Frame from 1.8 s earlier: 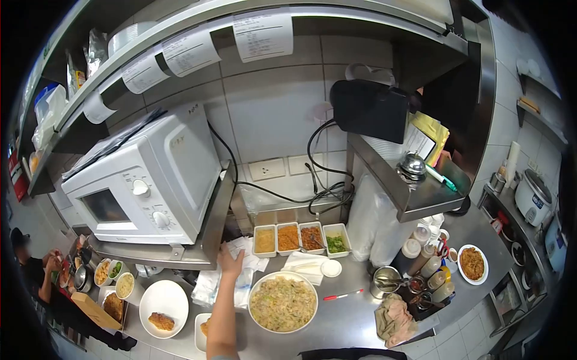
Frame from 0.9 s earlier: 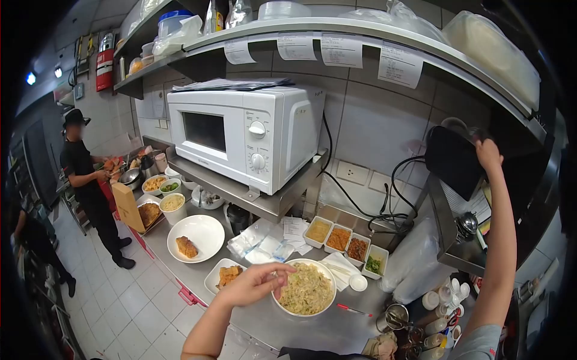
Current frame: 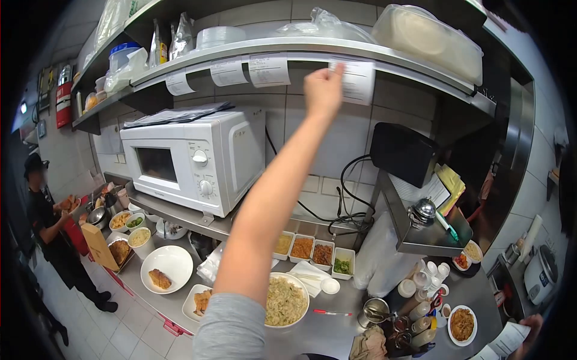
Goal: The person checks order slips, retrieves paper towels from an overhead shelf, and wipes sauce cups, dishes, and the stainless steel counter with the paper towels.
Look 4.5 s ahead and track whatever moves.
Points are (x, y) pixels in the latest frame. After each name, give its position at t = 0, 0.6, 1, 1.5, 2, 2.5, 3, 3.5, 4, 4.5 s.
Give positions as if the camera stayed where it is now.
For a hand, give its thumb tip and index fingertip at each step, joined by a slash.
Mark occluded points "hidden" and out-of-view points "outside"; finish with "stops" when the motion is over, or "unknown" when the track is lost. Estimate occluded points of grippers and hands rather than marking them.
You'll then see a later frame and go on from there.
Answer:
white printed order slip: (354, 81) (414, 93) stops
white printed order slip: (269, 70) (272, 64) (362, 75) (371, 79) stops
white printed order slip: (228, 72) (228, 72) (228, 72) (228, 67) (319, 71) stops
bunch of printed order slips: (505, 342) (491, 327) (473, 328) (473, 329) (447, 303) (477, 313) (490, 299) (489, 276) (493, 292) (484, 290)
left hand: (342, 64)/(341, 84) (292, 64)/(272, 54) (383, 89)/(367, 62) (247, 71)/(226, 59) (432, 138)/(423, 130) (477, 271)/(487, 293) (504, 279)/(508, 284) (497, 272)/(497, 267) (489, 278)/(493, 285) (491, 278)/(494, 278)
right hand: (522, 330)/(532, 316) (500, 322)/(504, 311) (478, 318)/(485, 309) (480, 315)/(486, 308) (461, 275)/(460, 257) (473, 339)/(476, 338) (485, 321)/(487, 314) (501, 308)/(503, 301) (499, 304)/(504, 301) (500, 303)/(512, 287)

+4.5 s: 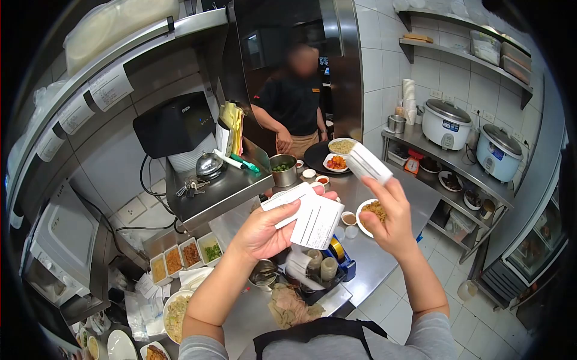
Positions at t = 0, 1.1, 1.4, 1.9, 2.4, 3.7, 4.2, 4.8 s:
bunch of printed order slips: (308, 216) (322, 202) (312, 216) (247, 233) (202, 250) (143, 308) (147, 318) (153, 330)
left hand: (301, 199)/(322, 189) (310, 211)/(319, 195) (285, 191)/(306, 192) (229, 241)/(247, 237) (183, 250)/(199, 247) (136, 313)/(143, 304) unknown
right hand: (357, 214)/(366, 182) (336, 217)/(356, 214) (329, 226)/(340, 221) (259, 242)/(260, 236) (216, 248)/(207, 234) (36, 153)/(35, 142) unknown

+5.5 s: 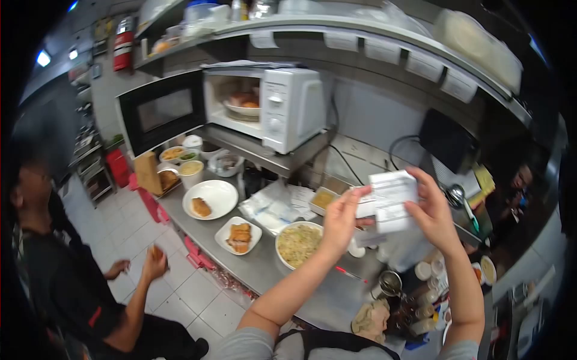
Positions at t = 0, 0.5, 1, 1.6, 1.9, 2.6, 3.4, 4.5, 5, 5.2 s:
bunch of printed order slips: (388, 200) (409, 208) (453, 235) (464, 241) (444, 226) (440, 197) (399, 146) (381, 115) (373, 122) (369, 129)
white printed order slip: hidden hidden hidden hidden hidden hidden (322, 159) (305, 37) stops
left hand: (355, 191)/(369, 190) (396, 204)/(406, 196) (444, 240)/(452, 234) (438, 191)/(463, 221) (437, 187)/(450, 195) (429, 197)/(439, 198) (335, 143)/(335, 157) (300, 43)/(298, 46) (274, 39)/(275, 44) (329, 116)/(334, 116)
right hand: (408, 204)/(407, 176) (426, 200)/(412, 202) (464, 229)/(457, 244) (482, 246)/(478, 252) (452, 255)/(450, 257) (453, 218)/(451, 211) (411, 158)/(412, 154) (384, 119)/(383, 115) (383, 130)/(380, 118) (385, 144)/(382, 131)

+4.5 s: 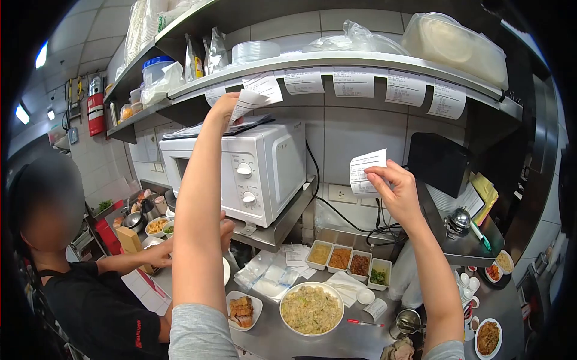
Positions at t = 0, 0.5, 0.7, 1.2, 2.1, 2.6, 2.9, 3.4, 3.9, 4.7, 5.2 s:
bunch of printed order slips: (368, 172) (360, 185) (357, 201) (392, 303) hidden hidden hidden hidden hidden hidden hidden
left hand: (257, 98)/(256, 101) (224, 104)/(228, 108) (306, 204)/(311, 197) (364, 346)/(357, 340) unknown
right hand: (372, 177)/(370, 170) (374, 192)/(368, 178) (379, 214)/(373, 198) (420, 307)/(416, 292) unknown

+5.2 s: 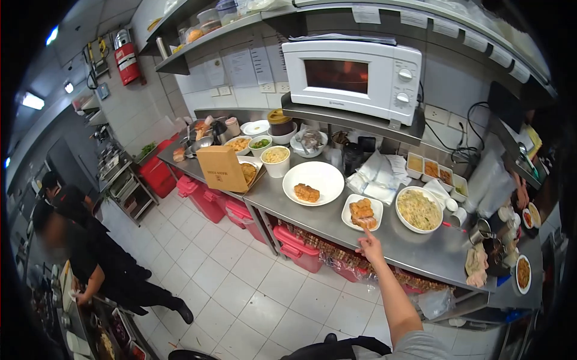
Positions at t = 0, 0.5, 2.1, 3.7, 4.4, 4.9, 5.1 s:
white paper bowl: outside outside outside hidden (147, 350) (272, 344) (328, 333)

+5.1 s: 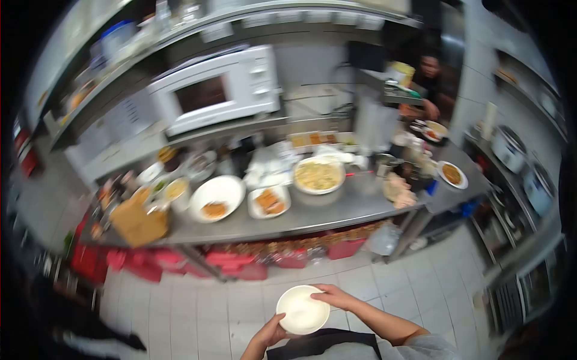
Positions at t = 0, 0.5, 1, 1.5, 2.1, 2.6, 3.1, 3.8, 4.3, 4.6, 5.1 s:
white paper bowl: (303, 310) (362, 213) (368, 186) (361, 181) stops
white plate of brown fried food: (452, 175) (452, 175) (452, 175) (452, 175) (459, 169) (471, 163) (471, 161) (474, 159) (470, 150) hidden hidden
left hand: (284, 315)/(291, 309) (344, 218)/(344, 215) (356, 193)/(350, 195) (351, 187)/(346, 191) (376, 206)/(368, 207) (397, 200)/(394, 203) (400, 197)/(398, 200) (392, 203)/(390, 204) unknown
right hand: (310, 294)/(304, 289) (399, 240)/(387, 242) (444, 227)/(437, 231) (460, 189)/(458, 191) (465, 186)/(466, 188) (476, 182)/(476, 183) stops

